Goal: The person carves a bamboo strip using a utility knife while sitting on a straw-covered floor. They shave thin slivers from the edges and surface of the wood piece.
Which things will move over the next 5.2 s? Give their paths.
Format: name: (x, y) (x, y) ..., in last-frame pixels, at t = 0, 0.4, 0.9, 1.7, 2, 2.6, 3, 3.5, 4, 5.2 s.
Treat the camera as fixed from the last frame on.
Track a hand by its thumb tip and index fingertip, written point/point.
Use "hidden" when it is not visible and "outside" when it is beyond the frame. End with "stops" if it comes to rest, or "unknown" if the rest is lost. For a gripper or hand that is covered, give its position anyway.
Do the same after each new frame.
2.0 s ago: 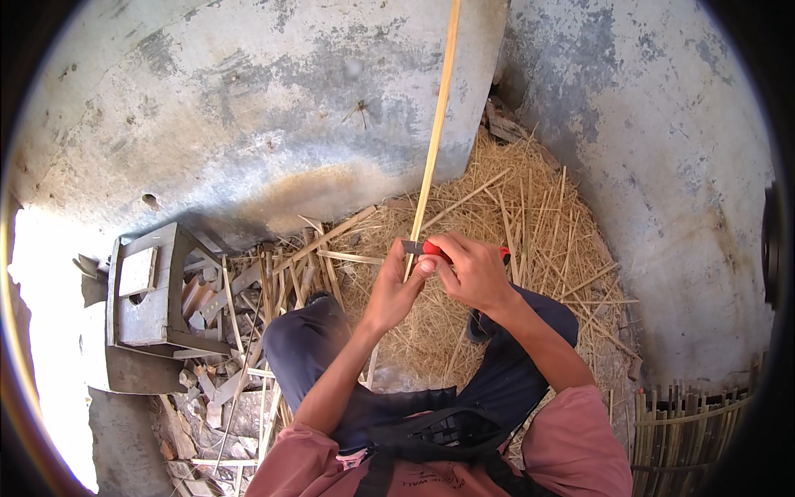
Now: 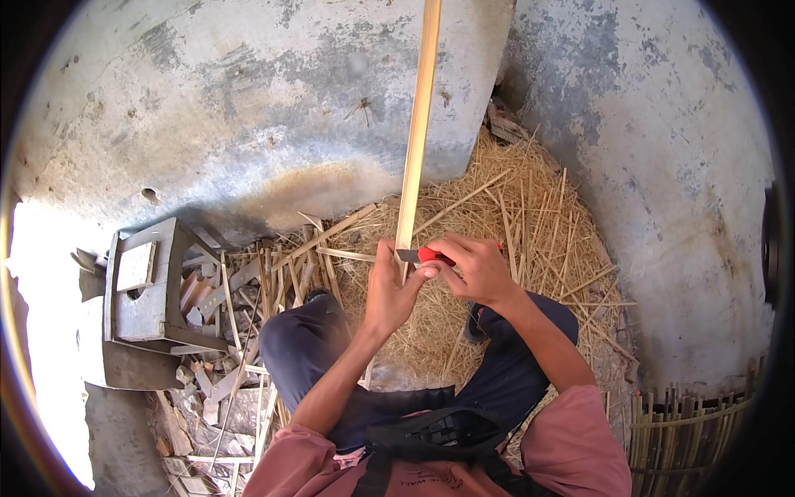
long bamboo strip: (419, 137) (420, 137) (428, 145) (436, 151) (456, 166) (490, 197) (509, 223) (470, 175) (467, 150) (482, 158)
red utility knife: (439, 255) (442, 246) (449, 240) (458, 226) (486, 198) (541, 165) (574, 164) (530, 187) (491, 207) (494, 211)
left hand: (437, 265)/(407, 253) (435, 266)/(409, 256) (437, 280)/(408, 269) (438, 291)/(409, 281) (443, 306)/(417, 294) (450, 334)/(424, 318) (444, 349)/(425, 335) (432, 304)/(419, 296) (435, 278)/(424, 270) (434, 263)/(455, 274)
right hand: (431, 266)/(431, 250) (432, 254)/(435, 240) (438, 246)/(442, 232) (447, 231)/(450, 217) (473, 201)/(477, 191) (533, 160)/(533, 155) (569, 155)/(566, 153) (518, 181)/(504, 177) (459, 208)/(453, 201) (464, 212)/(455, 191)

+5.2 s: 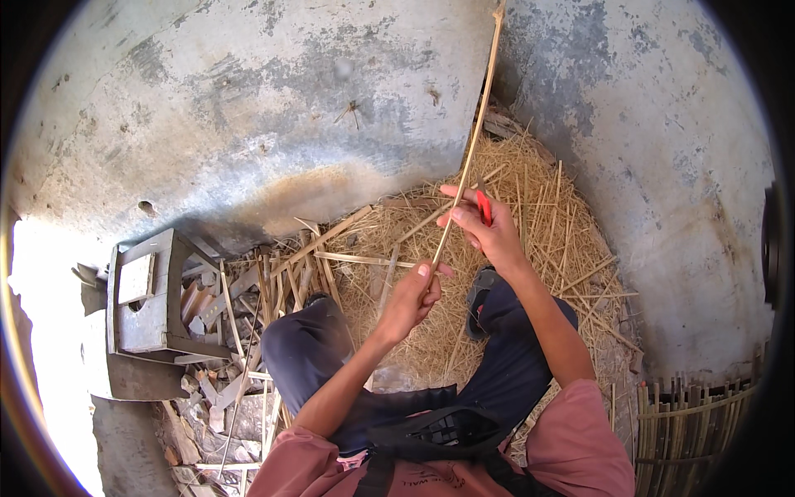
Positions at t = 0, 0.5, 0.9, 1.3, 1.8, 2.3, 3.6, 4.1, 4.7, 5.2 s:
long bamboo strip: (471, 155) (423, 149) (406, 140) (413, 140) (408, 140) (411, 139) (410, 139) (427, 149) (433, 162) (435, 150)
red utility knife: (484, 209) (462, 224) (428, 259) (427, 260) (426, 260) (426, 258) (427, 251) (442, 224) (458, 221) (429, 271)
left hand: (426, 264)/(448, 273) (445, 282)/(417, 247) (437, 276)/(408, 235) (434, 271)/(408, 233) (427, 268)/(407, 235) (426, 267)/(410, 236) (428, 262)/(413, 254) (431, 276)/(413, 249) (398, 290)/(402, 275) (397, 290)/(410, 287)
right hand: (454, 211)/(445, 190) (447, 231)/(448, 213) (415, 277)/(419, 253) (413, 278)/(419, 255) (414, 273)/(417, 253) (415, 270)/(418, 252) (418, 261)/(419, 244) (431, 231)/(436, 218) (442, 230)/(446, 220) (414, 284)/(421, 270)

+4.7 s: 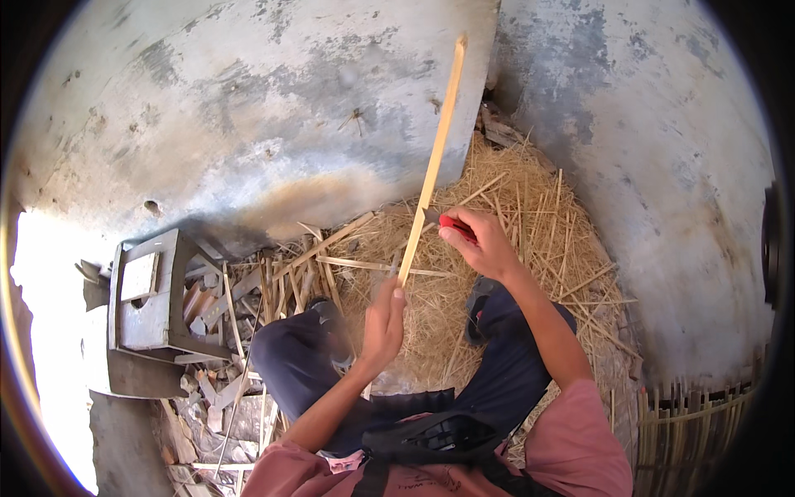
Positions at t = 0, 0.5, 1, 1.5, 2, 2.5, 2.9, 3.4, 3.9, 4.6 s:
long bamboo strip: (434, 168) (435, 157) (404, 158) (406, 159) (415, 162) (414, 164) (410, 164) (407, 164) (418, 169) (423, 171)
red utility knife: (456, 225) (427, 272) (414, 282) (414, 286) (418, 279) (415, 285) (413, 285) (412, 281) (422, 267) (425, 265)
left hand: (398, 291)/(402, 277) (396, 290)/(409, 288) (410, 298)/(392, 286) (411, 299)/(389, 287) (400, 293)/(384, 283) (407, 298)/(392, 284) (404, 294)/(392, 284) (399, 295)/(393, 289) stops
right hand: (441, 233)/(445, 224) (413, 285)/(420, 271) (401, 295)/(409, 281) (403, 297)/(412, 283) (405, 290)/(415, 278) (404, 298)/(410, 282) (404, 296)/(409, 283) (403, 292)/(407, 280) (410, 276)/(417, 266) (412, 275)/(419, 264)

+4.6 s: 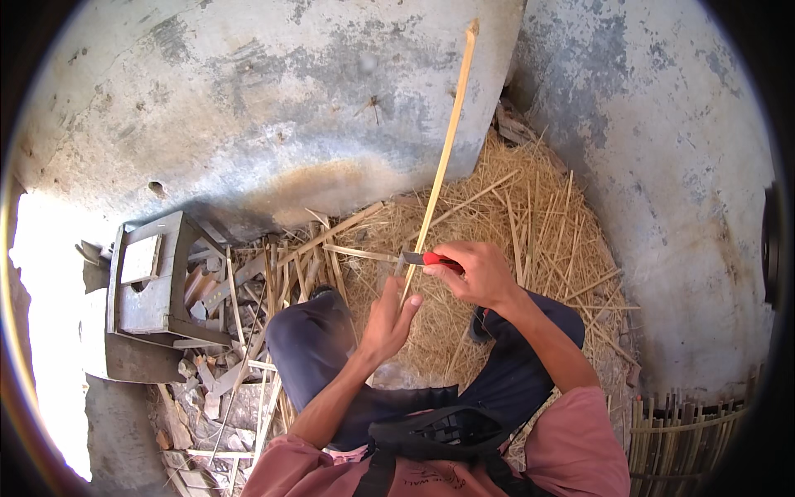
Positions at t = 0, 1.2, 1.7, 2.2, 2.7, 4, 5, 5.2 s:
long bamboo strip: (443, 164) (447, 166) (449, 169) (460, 185) (472, 198) (474, 205) (467, 182) (447, 176)
red utility knife: (441, 261) (445, 256) (457, 241) (488, 209) (518, 182) (506, 200) (464, 246) (446, 263)
left hand: (417, 295)/(408, 288) (417, 294)/(408, 290) (421, 298)/(409, 292) (424, 311)/(409, 304) (426, 322)/(410, 312) (407, 313)/(394, 308) (426, 297)/(425, 296) (421, 294)/(423, 289)
right hand: (428, 271)/(435, 259) (431, 266)/(439, 253) (441, 250)/(448, 238) (472, 211)/(477, 204) (506, 180)/(506, 177) (486, 198)/(481, 199) (445, 260)/(452, 241) (431, 279)/(439, 262)

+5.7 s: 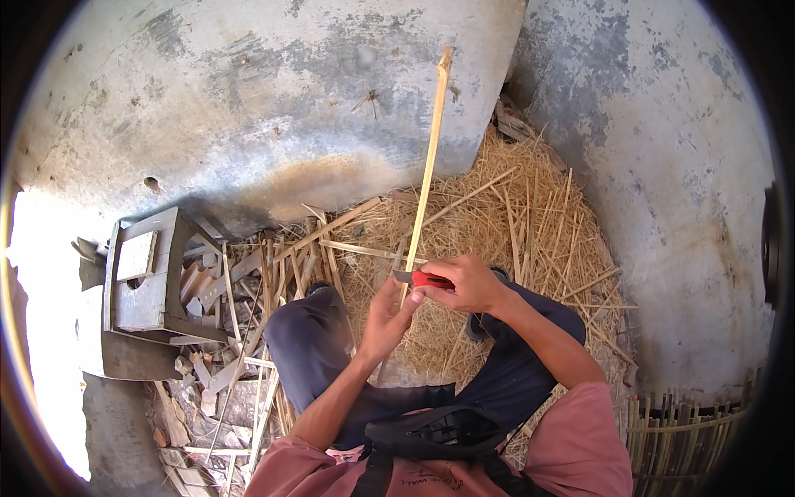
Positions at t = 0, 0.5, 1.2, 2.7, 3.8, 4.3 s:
long bamboo strip: (427, 176) (426, 176) (428, 176) (451, 196) (470, 223) (473, 223)
red utility knife: (431, 281) (430, 280) (433, 272) (487, 207) (531, 177) (538, 174)
left hand: (419, 295)/(418, 283) (416, 289)/(416, 284) (416, 282)/(417, 282) (412, 294)/(413, 294) (418, 307)/(414, 307) (419, 310)/(415, 310)
right hand: (421, 294)/(423, 276) (424, 288)/(425, 278) (428, 280)/(428, 269) (469, 215)/(476, 208) (518, 179)/(522, 177) (526, 174)/(530, 171)

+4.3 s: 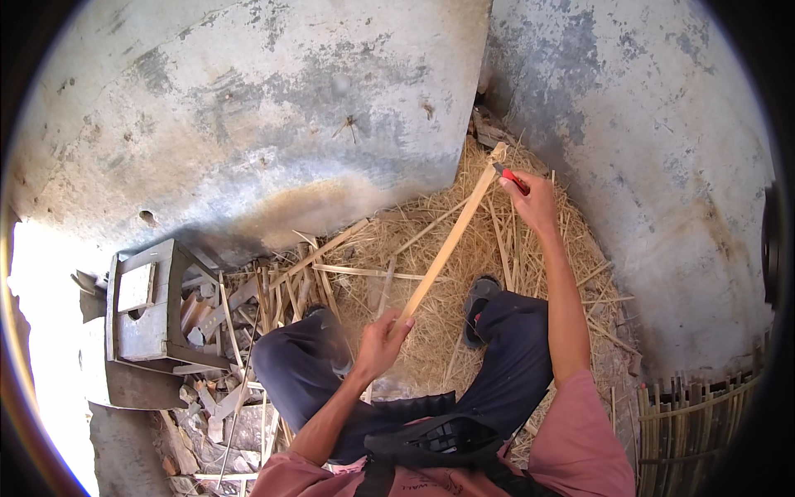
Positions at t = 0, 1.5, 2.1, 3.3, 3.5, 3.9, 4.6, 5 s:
long bamboo strip: (455, 234) (470, 236) (469, 233) (476, 230) (475, 232) (470, 232) (474, 241) (443, 218)
red utility knife: (514, 180) (536, 192) (532, 197) (541, 187) (550, 183) (540, 182) (569, 185) (516, 200)
right hand: (502, 181)/(506, 178) (521, 169)/(521, 172) (518, 173)/(515, 180) (531, 168)/(526, 172) (524, 172)/(527, 174) (521, 179)/(523, 172) (553, 170)/(550, 174) (498, 209)/(496, 199)

